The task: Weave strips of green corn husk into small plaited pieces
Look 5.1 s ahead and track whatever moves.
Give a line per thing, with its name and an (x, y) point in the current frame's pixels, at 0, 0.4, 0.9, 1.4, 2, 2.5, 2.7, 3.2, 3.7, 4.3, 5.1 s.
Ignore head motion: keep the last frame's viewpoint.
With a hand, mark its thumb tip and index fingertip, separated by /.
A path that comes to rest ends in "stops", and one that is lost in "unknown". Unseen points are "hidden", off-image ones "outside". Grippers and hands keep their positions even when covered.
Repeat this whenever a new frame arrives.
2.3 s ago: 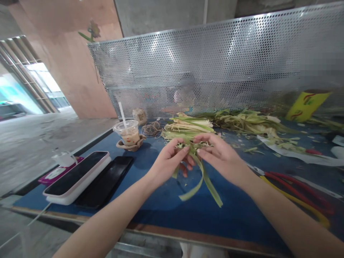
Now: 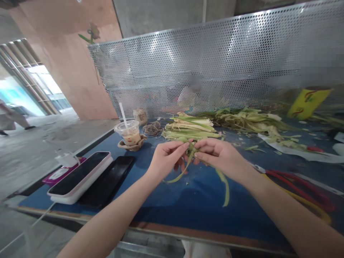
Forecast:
left hand: (191, 145)/(191, 158) (191, 146)/(193, 157) (198, 163)/(198, 157) (201, 161)/(192, 162) (197, 150)/(199, 143) (198, 156)/(197, 148) (197, 155)/(197, 147) (199, 157)/(198, 154) (197, 157)/(198, 161) (199, 154)/(202, 155) (198, 156)/(195, 144)
right hand: (193, 153)/(192, 148) (194, 153)/(194, 151) (200, 158)/(196, 145) (200, 156)/(197, 140) (201, 158)/(193, 142) (197, 151)/(197, 150) (199, 147)/(199, 148) (202, 155)/(197, 147) (202, 160)/(207, 163) (210, 152)/(214, 159) (200, 153)/(197, 154)

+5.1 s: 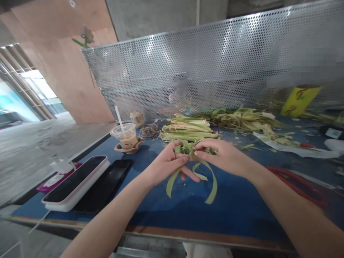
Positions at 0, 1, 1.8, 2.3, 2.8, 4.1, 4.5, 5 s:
left hand: (193, 157)/(190, 145) (190, 155)/(180, 144) (172, 133)/(171, 138) (182, 152)/(180, 155) (190, 154)/(186, 155) (187, 145)/(184, 153) (191, 149)/(190, 154) (189, 147)/(189, 157)
right hand: (195, 154)/(193, 155) (201, 145)/(196, 150) (191, 146)/(190, 153) (188, 149)/(194, 157) (190, 152)/(193, 154) (195, 147)/(197, 158) (192, 152)/(193, 157) (193, 150)/(194, 155)

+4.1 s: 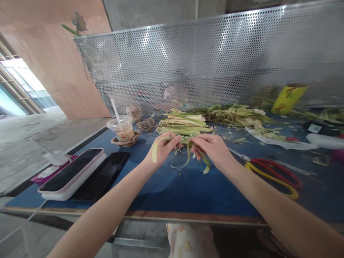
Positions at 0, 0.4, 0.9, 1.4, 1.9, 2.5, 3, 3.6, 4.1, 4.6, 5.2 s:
green corn husk plait: (186, 143) (186, 144) (186, 144) (187, 141) (185, 142) (184, 145) (187, 143) (187, 142) (186, 146) (191, 155) (188, 154)
left hand: (183, 136)/(180, 144) (186, 140)/(186, 145) (184, 138)/(185, 148) (179, 133)/(188, 138) (182, 138)/(185, 139) (185, 142)/(184, 139) (188, 148)/(188, 141) (184, 144)/(184, 140) (188, 152)/(188, 151) (192, 164)/(193, 165) (194, 155)/(187, 163)
right hand: (191, 138)/(192, 149) (187, 142)/(189, 147) (188, 141)/(189, 146) (194, 141)/(192, 136) (197, 144)/(189, 136) (189, 150)/(187, 151) (188, 141)/(193, 143) (191, 142)/(192, 140) (192, 147)/(186, 148) (191, 147)/(191, 152) (195, 155)/(190, 144)

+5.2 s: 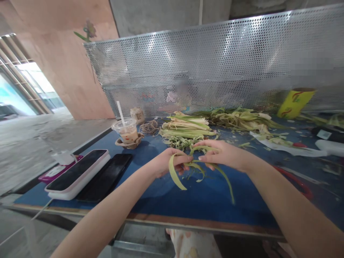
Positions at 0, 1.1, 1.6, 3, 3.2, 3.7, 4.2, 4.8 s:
green corn husk plait: (192, 158) (188, 175) (193, 160) (196, 156) (197, 156) (196, 159) (192, 156) (194, 158)
left hand: (197, 159)/(190, 166) (202, 181)/(194, 177) (200, 168)/(197, 174) (194, 159)/(197, 162) (197, 156)/(196, 163) (198, 159)/(194, 166) (191, 155)/(189, 160) (188, 152)/(191, 158)
right hand: (198, 159)/(193, 147) (189, 173)/(185, 174) (193, 158)/(187, 156) (194, 153)/(192, 142) (194, 148)/(193, 140) (205, 138)/(200, 128) (204, 167)/(203, 171) (199, 150)/(202, 157)

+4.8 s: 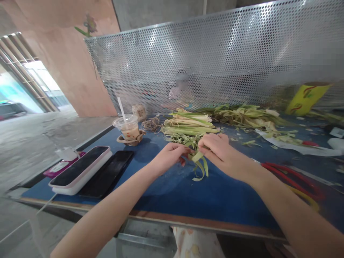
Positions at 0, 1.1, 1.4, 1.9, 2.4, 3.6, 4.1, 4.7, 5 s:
green corn husk plait: (196, 156) (196, 160) (196, 162) (196, 162) (196, 155) (208, 137) (192, 145) (193, 148) (194, 148)
left hand: (190, 150)/(193, 155) (195, 166)/(197, 164) (197, 167)/(195, 168) (196, 166)/(198, 168) (194, 159)/(197, 158) (201, 177)/(191, 157) (188, 137)/(187, 137) (194, 149)/(193, 144) (195, 154)/(191, 143)
right hand: (201, 148)/(204, 154) (197, 156)/(203, 158) (194, 156)/(200, 158) (194, 159)/(200, 160) (198, 157)/(200, 149) (210, 129)/(211, 130) (196, 149)/(197, 144) (195, 144)/(197, 146) (192, 149)/(194, 149)

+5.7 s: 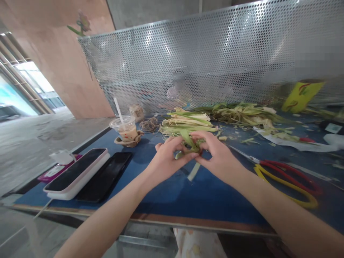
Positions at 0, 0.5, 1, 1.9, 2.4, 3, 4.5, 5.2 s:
left hand: (197, 154)/(195, 145) (191, 148)/(193, 141) (190, 148)/(187, 145) (189, 142)/(185, 147) (190, 140)/(192, 151) (190, 140)/(186, 156) (196, 153)/(195, 150) (187, 138)/(185, 154)
right hand: (195, 154)/(189, 138) (201, 147)/(207, 119) (202, 147)/(206, 117) (204, 143)/(203, 146) (192, 149)/(191, 141) (190, 147)/(190, 153) (196, 150)/(196, 137) (196, 152)/(194, 138)

